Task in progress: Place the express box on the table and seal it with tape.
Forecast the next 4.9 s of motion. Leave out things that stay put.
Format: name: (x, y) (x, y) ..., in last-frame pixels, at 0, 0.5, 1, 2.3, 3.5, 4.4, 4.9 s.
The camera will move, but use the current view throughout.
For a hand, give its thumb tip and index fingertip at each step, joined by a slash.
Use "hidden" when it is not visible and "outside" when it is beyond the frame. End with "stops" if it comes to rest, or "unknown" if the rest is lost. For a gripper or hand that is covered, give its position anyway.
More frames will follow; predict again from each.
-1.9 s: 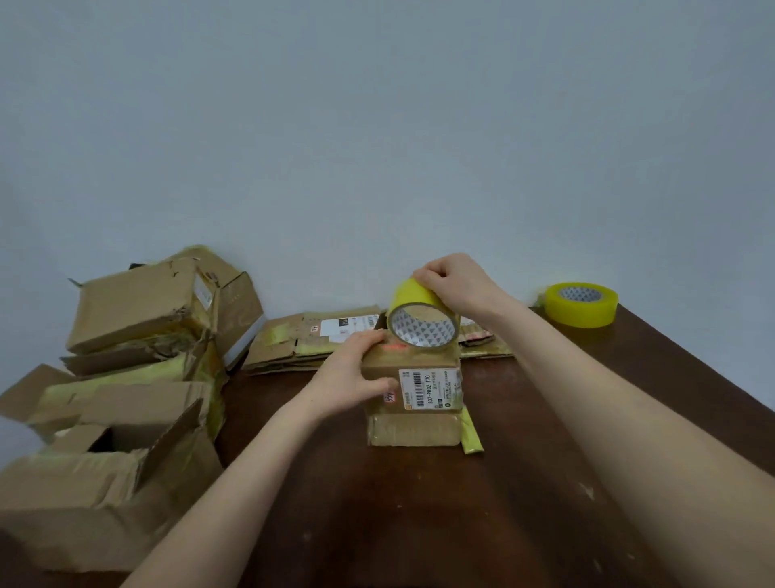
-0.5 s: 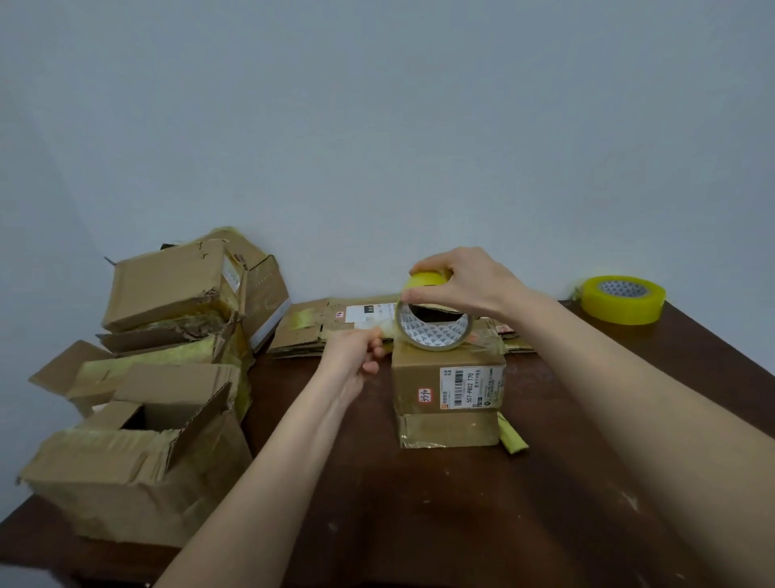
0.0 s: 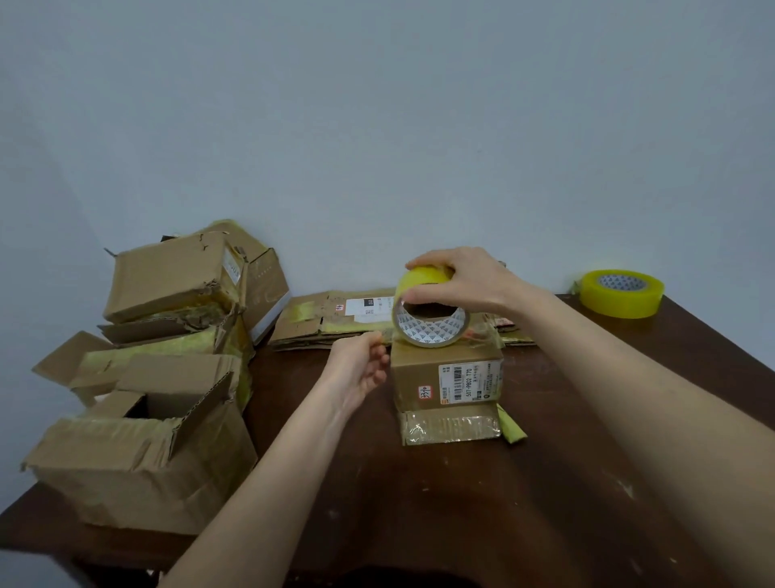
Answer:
small cardboard box with barcode label and red sticker: (447, 379) (447, 379) (447, 379) (369, 358) (397, 371) (405, 369) (405, 365)
thin roll of yellow tape: (430, 308) (430, 309) (446, 305) (352, 296) (416, 317) (468, 319) (478, 357)
left hand: (382, 337)/(385, 342) (379, 335)/(385, 345) (404, 340)/(404, 359) (365, 354)/(337, 299) (383, 368)/(383, 328) (407, 371)/(396, 317) (445, 369)/(438, 319)
right hand: (401, 291)/(406, 269) (419, 293)/(424, 274) (430, 291)/(434, 266) (339, 281)/(356, 259) (397, 292)/(397, 273) (450, 296)/(442, 283) (443, 341)/(439, 334)

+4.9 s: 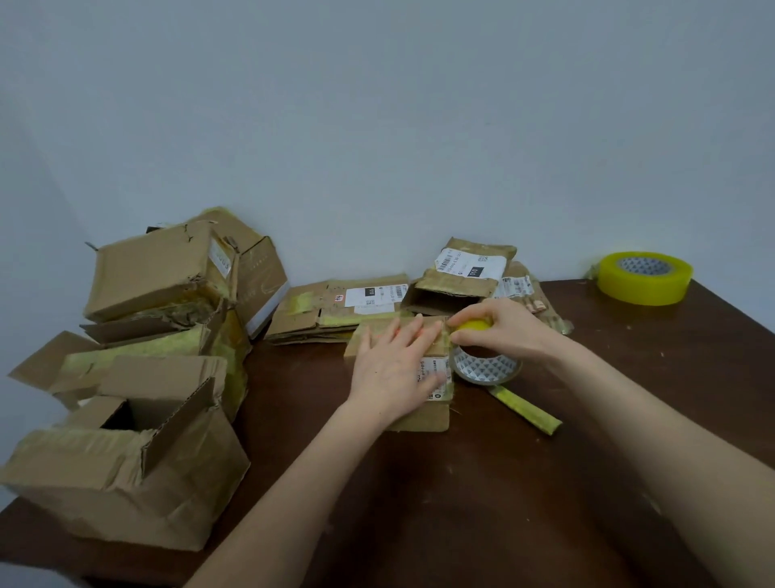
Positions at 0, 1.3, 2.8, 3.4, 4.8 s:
small cardboard box with barcode label and red sticker: (402, 369) (398, 370) (408, 351) (410, 361) (406, 361)
thin roll of yellow tape: (486, 353) (513, 357) (500, 345) (525, 366) (527, 371)
yellow utility knife: (523, 407) (523, 407) (452, 270) (438, 316) hidden
left hand: (450, 366)/(441, 312) (446, 358)/(454, 323) (452, 272)/(445, 287) (437, 320)/(427, 328) (467, 348)/(453, 348)
right hand: (447, 336)/(443, 328) (476, 332)/(474, 321) (486, 303)/(500, 302) (490, 342)/(500, 349) (509, 331)/(493, 341)

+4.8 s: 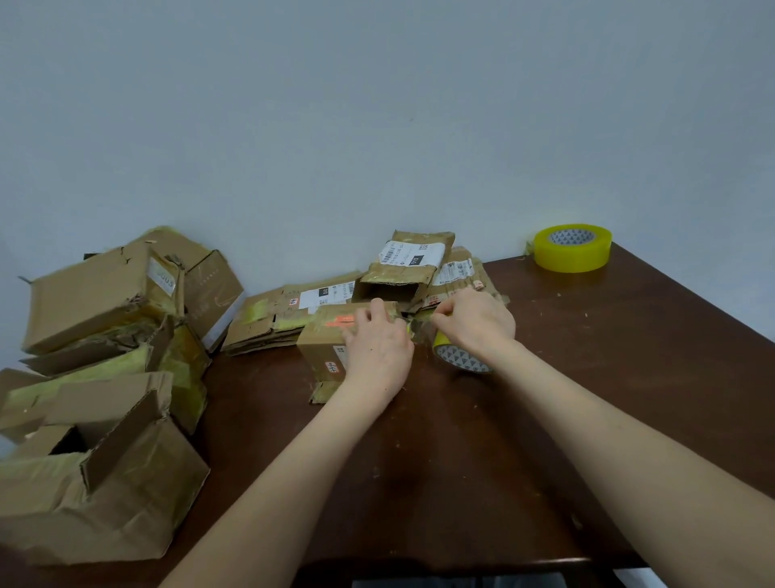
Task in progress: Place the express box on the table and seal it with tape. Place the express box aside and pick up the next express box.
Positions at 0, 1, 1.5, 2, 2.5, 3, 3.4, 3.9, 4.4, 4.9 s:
small cardboard box with barcode label and red sticker: (348, 352) (359, 348) (359, 348) (359, 348) (359, 348) (359, 351) (360, 355) (265, 312) (238, 356) (275, 346)
thin roll of yellow tape: (464, 346) (531, 336) (544, 329) (549, 322) (590, 347) stops
left hand: (405, 332)/(395, 334) (509, 306)/(510, 293) (524, 280)/(532, 289) (516, 279)/(517, 291) (347, 265)/(352, 268) (342, 304)/(332, 327) (321, 314)/(324, 330) (236, 325)/(219, 293) (255, 383)/(237, 355) (247, 352)/(200, 331)
right hand: (442, 311)/(429, 322) (510, 288)/(501, 296) (516, 309)/(536, 289) (537, 297)/(538, 271) (483, 299)/(484, 287) (370, 304)/(405, 284) (375, 308)/(385, 325) (282, 336)/(302, 302) (260, 351)/(269, 346) (311, 366)/(321, 351)

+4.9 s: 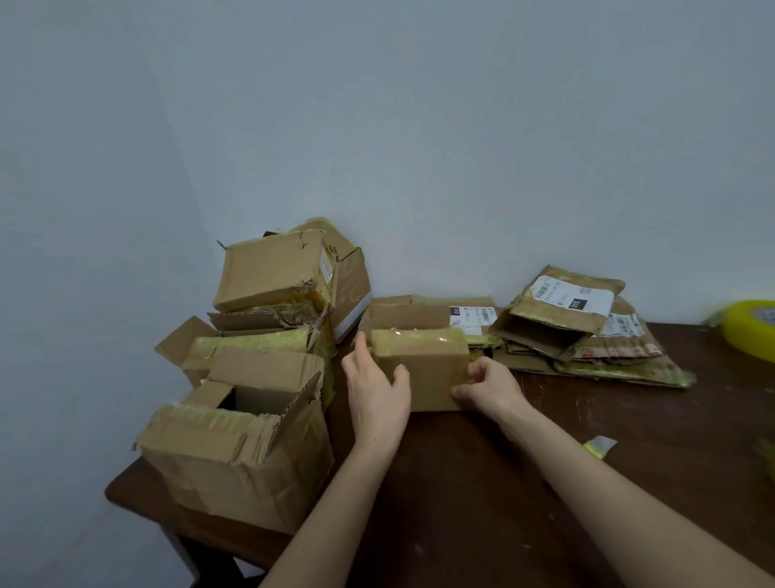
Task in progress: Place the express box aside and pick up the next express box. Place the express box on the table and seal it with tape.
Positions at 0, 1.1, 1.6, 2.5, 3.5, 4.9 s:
small cardboard box with barcode label and red sticker: (419, 360) (363, 363) stops
cardboard box with white 010 label: (561, 309) (574, 308) (512, 298) (581, 411) (580, 427) (576, 447)
left hand: (399, 360)/(358, 327) (546, 303)/(524, 297) (504, 306)/(477, 292) (568, 402)/(503, 319) (575, 365)/(561, 336) (578, 405)/(566, 353)
right hand: (448, 390)/(462, 378) (583, 317)/(591, 317) (554, 340)/(557, 321) (604, 408)/(628, 352) (616, 380)/(607, 330) (580, 398)/(572, 365)

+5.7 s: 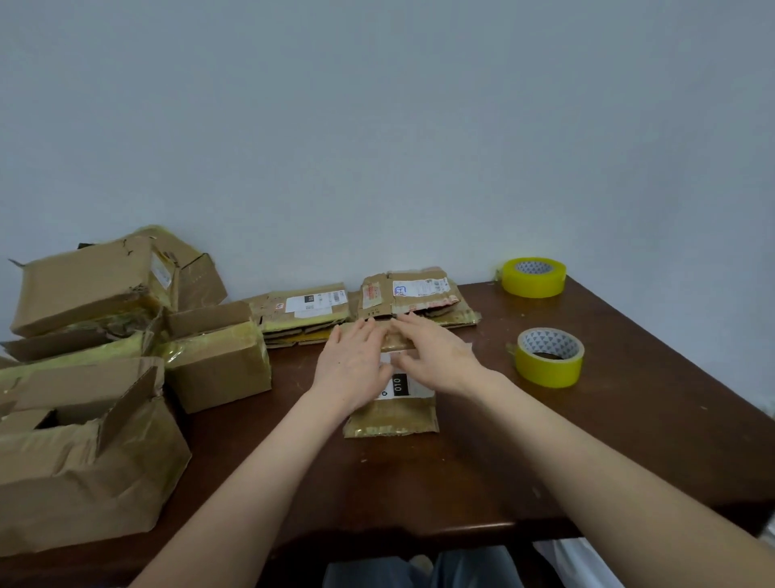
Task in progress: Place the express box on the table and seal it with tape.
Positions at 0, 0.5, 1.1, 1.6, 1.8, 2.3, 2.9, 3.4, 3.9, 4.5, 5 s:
thin roll of yellow tape: (549, 356) (506, 330) (387, 312) (382, 304) (385, 307) (396, 305) (401, 306) (411, 301) (442, 305) (428, 301) (457, 344)
cardboard box with white 010 label: (390, 378) (392, 377) (390, 376) (390, 376) (390, 376) (390, 376) (390, 376) (400, 376) (396, 375) (392, 377) (363, 374)
left hand: (391, 351)/(389, 315) (386, 360)/(385, 321) (347, 279)/(351, 304) (324, 300)/(326, 316) (322, 316)/(325, 329) (318, 330)/(322, 342) (358, 323)/(335, 295) (385, 358)/(371, 315) (433, 358)/(408, 306) (436, 356)/(404, 330) (398, 354)/(390, 315)
right hand: (393, 351)/(388, 315) (505, 326)/(499, 304) (367, 270)/(363, 283) (363, 281)/(367, 267) (348, 284)/(359, 271) (347, 305)/(364, 286) (366, 291)/(375, 268) (400, 282)/(404, 262) (419, 281)/(422, 266) (427, 292)/(428, 273) (443, 322)/(443, 311)

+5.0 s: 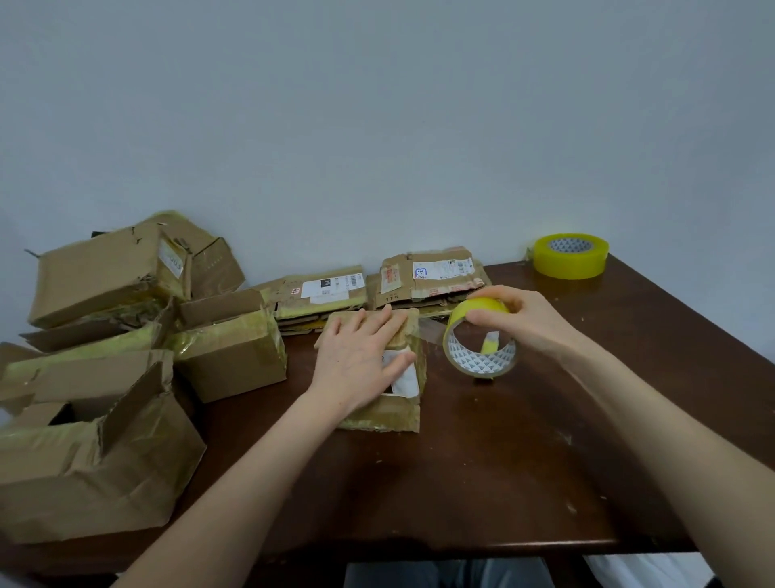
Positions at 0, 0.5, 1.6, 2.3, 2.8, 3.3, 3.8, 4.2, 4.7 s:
thin roll of yellow tape: (480, 338) (454, 348) (463, 354) (468, 355) (486, 354) (503, 355) stops
yellow utility knife: (489, 348) (489, 348) (496, 300) (404, 292) (405, 307) (401, 308) (422, 336) (423, 339) (430, 344)
left hand: (413, 349)/(406, 303) (412, 335)/(416, 299) (404, 301)/(400, 274) (402, 295)/(398, 311) (401, 315)/(400, 328) (400, 314)/(399, 326) (424, 334)/(425, 333) (424, 336)/(418, 349) (432, 337)/(422, 349)
right hand: (464, 313)/(464, 299) (448, 321)/(451, 303) (491, 302)/(501, 303) (447, 329)/(453, 323) (463, 324)/(460, 305) (471, 330)/(470, 316) (475, 319)/(475, 324) stops

